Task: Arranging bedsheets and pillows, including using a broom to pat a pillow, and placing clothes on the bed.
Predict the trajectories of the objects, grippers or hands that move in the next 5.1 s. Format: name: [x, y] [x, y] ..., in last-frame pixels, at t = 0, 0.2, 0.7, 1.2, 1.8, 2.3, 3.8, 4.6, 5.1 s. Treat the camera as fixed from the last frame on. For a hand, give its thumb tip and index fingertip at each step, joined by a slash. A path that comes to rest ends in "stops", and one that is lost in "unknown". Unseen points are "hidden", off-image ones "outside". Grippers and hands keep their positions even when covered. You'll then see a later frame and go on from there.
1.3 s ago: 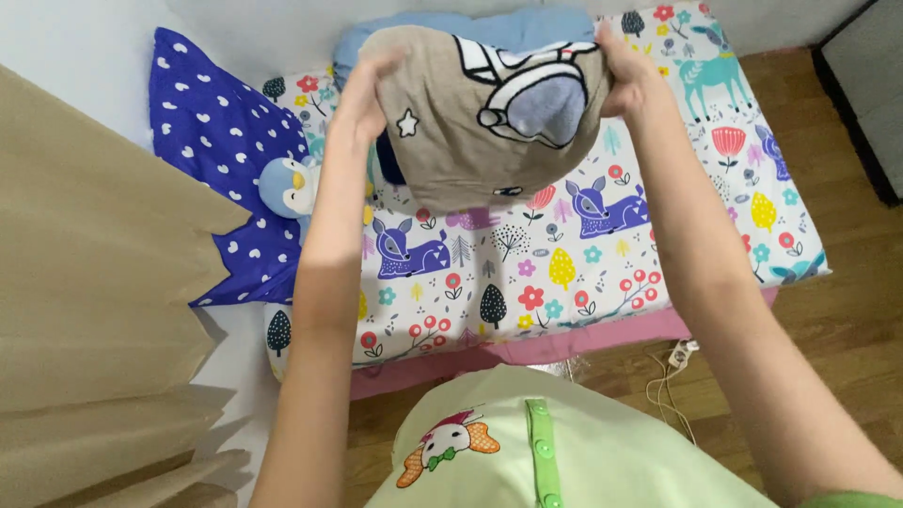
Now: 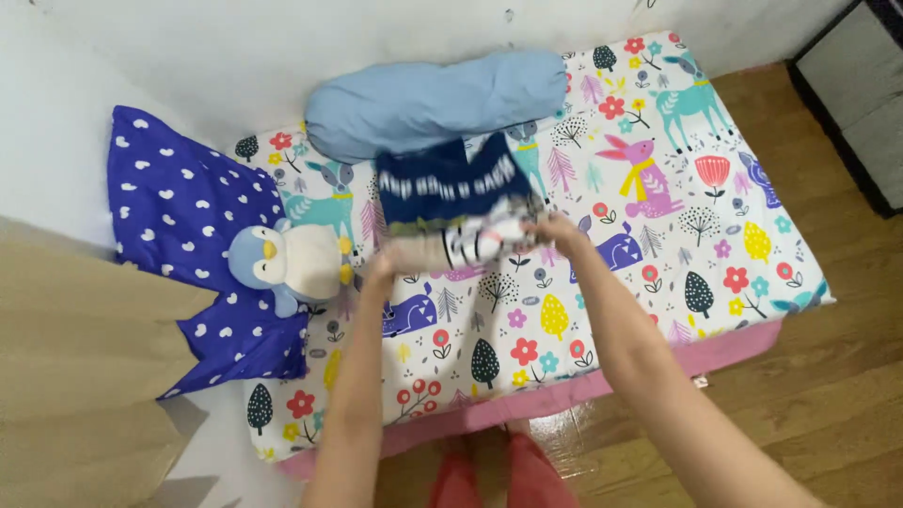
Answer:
navy and beige printed blanket: [454, 202] [463, 244] [466, 228] [466, 76] [467, 243] [469, 274] [502, 287] [502, 287] [457, 251]
left hand: [400, 246]/[403, 241] [427, 310]/[427, 308] [421, 235]/[408, 240] [350, 34]/[350, 24] [451, 330]/[448, 326] [425, 261]/[411, 263] [452, 290]/[445, 293] [466, 308]/[448, 310] [420, 266]/[406, 261]
right hand: [519, 225]/[527, 226] [523, 285]/[533, 288] [537, 240]/[538, 244] unknown

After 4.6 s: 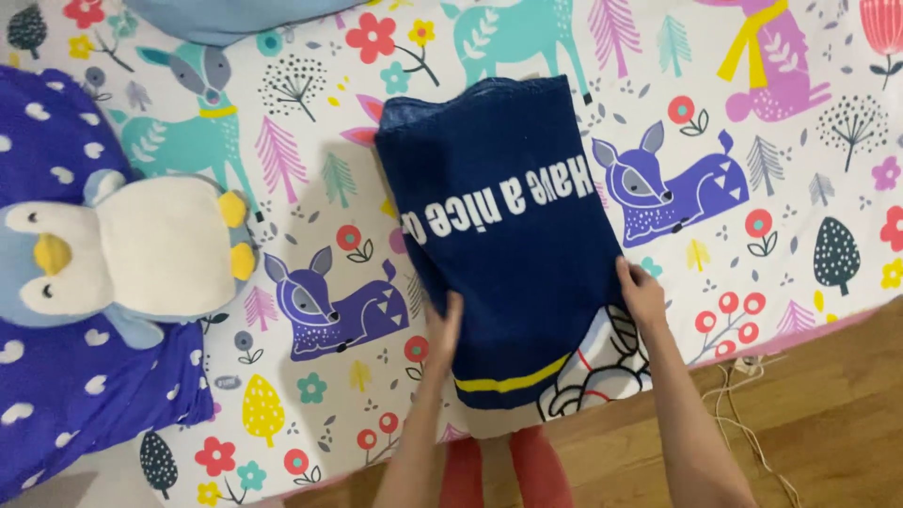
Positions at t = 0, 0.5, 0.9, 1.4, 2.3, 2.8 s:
navy and beige printed blanket: [508, 247] [427, 204] [272, 139] [311, 151] [297, 180] [296, 171]
left hand: [452, 290]/[425, 286] [363, 239]/[339, 227] [178, 188]/[152, 174] [310, 286]/[280, 294] [324, 311]/[299, 286] [308, 274]/[294, 262]
right hand: [614, 259]/[623, 266] [470, 170]/[480, 144] [325, 71]/[357, 35] [410, 232]/[440, 207] [355, 282]/[352, 252] [210, 166]/[181, 162]

